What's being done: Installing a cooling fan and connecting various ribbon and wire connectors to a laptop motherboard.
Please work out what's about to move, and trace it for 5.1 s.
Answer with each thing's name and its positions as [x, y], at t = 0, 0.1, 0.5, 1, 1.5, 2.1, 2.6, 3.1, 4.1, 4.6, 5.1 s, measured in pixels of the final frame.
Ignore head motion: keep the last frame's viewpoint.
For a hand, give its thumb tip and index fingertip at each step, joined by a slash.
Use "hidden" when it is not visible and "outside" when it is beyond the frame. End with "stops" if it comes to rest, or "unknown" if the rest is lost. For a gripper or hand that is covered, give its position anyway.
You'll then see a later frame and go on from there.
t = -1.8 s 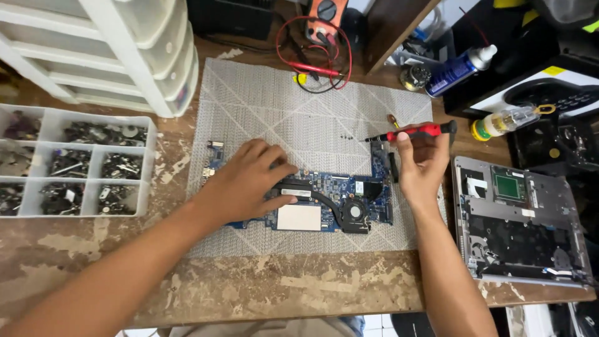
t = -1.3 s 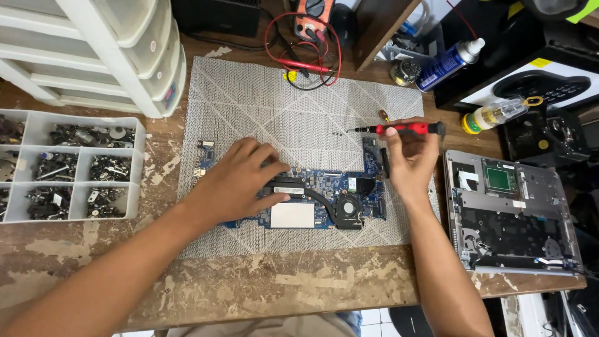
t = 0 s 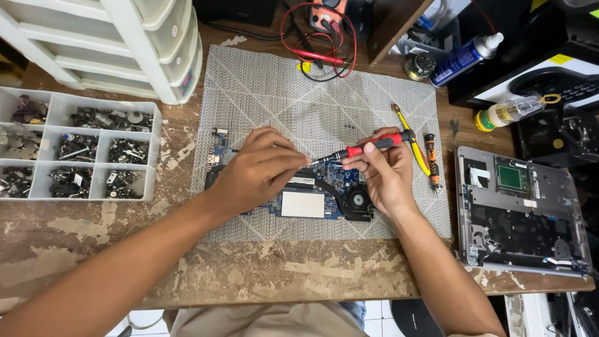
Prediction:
red and black screwdriver: [367, 148] [367, 148] [366, 151] [366, 157] [363, 164] [366, 164] [378, 166] [376, 176] [402, 127] [400, 137] [400, 137]
orange and black screwdriver: [432, 163] [432, 163] [432, 163] [432, 163] [432, 163] [432, 163] [432, 163] [432, 163] hidden hidden [441, 140]
left hand: [301, 168]/[310, 167] [297, 165]/[312, 156] [298, 169]/[319, 142] [294, 170]/[320, 141] [284, 169]/[316, 144] [298, 171]/[323, 139] [298, 171]/[309, 122] [300, 171]/[310, 125] [300, 169]/[312, 169] [298, 170]/[314, 168] [302, 168]/[316, 169]
right hand: [370, 147]/[373, 139] [370, 148]/[374, 140] [364, 152]/[372, 142] [355, 160]/[371, 148] [351, 169]/[362, 157] [352, 166]/[366, 158] [365, 166]/[379, 158] [363, 176]/[378, 169] [397, 134]/[404, 118] [420, 140]/[429, 133] [432, 147]/[435, 145]

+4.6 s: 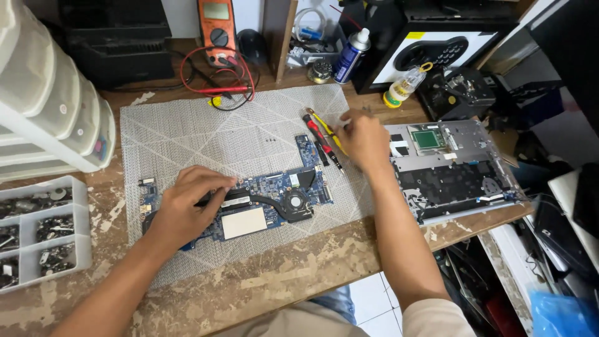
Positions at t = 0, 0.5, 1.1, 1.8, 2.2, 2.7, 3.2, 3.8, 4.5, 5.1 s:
orange and black screwdriver: hidden [354, 125] [286, 152] [280, 161] [278, 163] [279, 166] [277, 162] [270, 175] [265, 177] [264, 178]
left hand: [225, 190]/[236, 183] [224, 187]/[235, 184] [224, 188]/[226, 177] [224, 189]/[225, 173] [225, 189]/[227, 177] [224, 191]/[225, 177] [232, 199]/[232, 180] [233, 207]/[234, 203] stops
right hand: [335, 131]/[341, 122] [348, 133]/[352, 131] [291, 147]/[298, 125] [286, 156]/[294, 140] [284, 159]/[291, 145] [283, 164]/[289, 140] [275, 164]/[294, 125] [269, 182]/[278, 155] [262, 183]/[268, 159] [260, 185]/[266, 162]

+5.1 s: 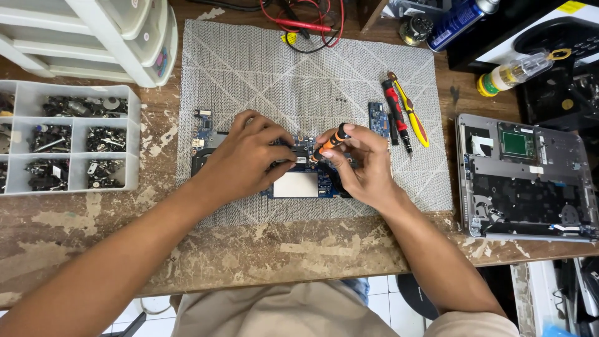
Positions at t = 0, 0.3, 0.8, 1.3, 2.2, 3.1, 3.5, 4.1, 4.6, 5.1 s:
right hand: [327, 150]/[345, 127] [324, 149]/[342, 125] [325, 161]/[345, 141] [318, 163]/[339, 143] [320, 163]/[342, 142] [314, 167]/[341, 142] [316, 165]/[332, 142] [311, 166]/[334, 144] [317, 167]/[343, 141] [310, 166]/[340, 138]

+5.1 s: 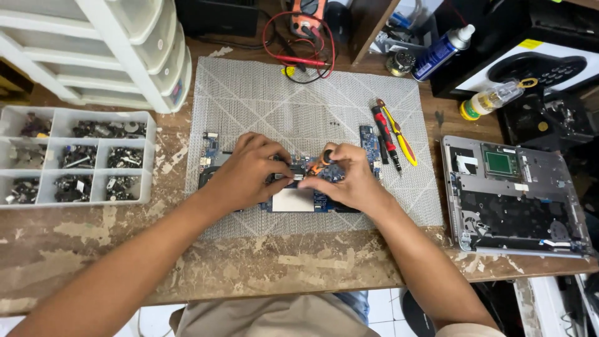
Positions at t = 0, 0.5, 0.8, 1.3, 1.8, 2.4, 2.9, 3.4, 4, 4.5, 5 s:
orange and black screwdriver: [318, 164] [319, 161] [318, 164] [320, 156] [320, 152] [320, 152] [317, 151] [321, 153] stops
left hand: [286, 183]/[287, 179] [287, 189]/[287, 180] [292, 217]/[293, 177] [296, 206]/[298, 165] [299, 201]/[301, 158] [297, 203]/[297, 165] [294, 203]/[297, 166] [293, 204]/[296, 166] [294, 207]/[296, 168] [287, 179]/[294, 172] [290, 179]/[299, 175]
right hand: [305, 182]/[331, 156] [309, 179]/[325, 152] [312, 179]/[324, 157] [320, 171]/[331, 151] [315, 166]/[329, 143] [312, 163]/[333, 146] [304, 163]/[324, 142] [307, 167]/[327, 141] [307, 166]/[332, 145] [308, 170]/[328, 145] [310, 168]/[332, 139]

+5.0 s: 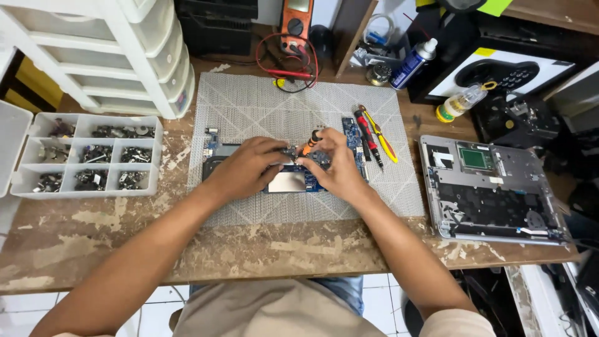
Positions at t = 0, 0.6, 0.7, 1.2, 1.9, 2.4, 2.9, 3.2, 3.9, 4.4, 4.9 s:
orange and black screwdriver: [310, 145] [320, 139] [324, 137] [346, 123] [344, 124] [344, 128] [348, 124] stops
left hand: [281, 169]/[288, 166] [277, 172]/[285, 170] [277, 173]/[285, 170] [282, 192]/[282, 177] [291, 190]/[290, 155] [302, 196]/[311, 176] [317, 199]/[319, 184] [318, 198]/[320, 182] [316, 190]/[317, 159] [318, 194]/[319, 164] [314, 185]/[317, 170]
right hand: [298, 159]/[315, 132] [315, 153]/[335, 123] [317, 151]/[338, 119] [340, 135]/[367, 99] [335, 136]/[360, 103] [335, 135]/[360, 103] [336, 133]/[360, 103] [335, 133]/[362, 102] [336, 132]/[362, 102] [337, 131]/[364, 101] [341, 133]/[369, 100]

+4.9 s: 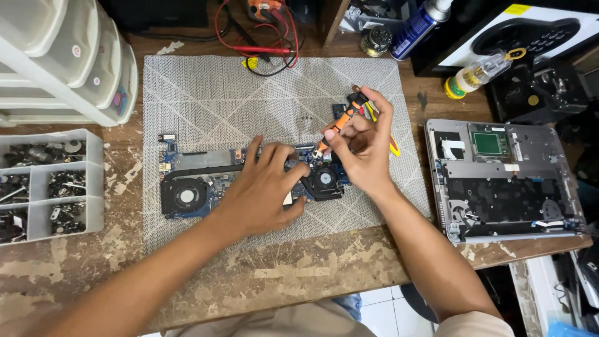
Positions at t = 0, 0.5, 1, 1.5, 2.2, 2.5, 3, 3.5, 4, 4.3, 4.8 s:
orange and black screwdriver: [341, 122] [342, 121] [343, 121] [343, 121] [320, 142] [305, 146] [295, 154] [281, 160] [289, 157] stops
left hand: [300, 199]/[302, 179] [299, 200]/[301, 179] [298, 199]/[300, 180] [299, 193]/[302, 173] [247, 179]/[254, 152] [253, 177]/[261, 163] [257, 177]/[258, 169] stops
right hand: [330, 134]/[365, 91] [335, 132]/[370, 90] [333, 132]/[370, 89] [333, 133]/[369, 90] [308, 154]/[343, 108] [295, 159]/[324, 116] [289, 163]/[308, 128] [279, 172]/[278, 142] [282, 171]/[296, 139] [278, 172]/[288, 139] [284, 170]/[298, 136]

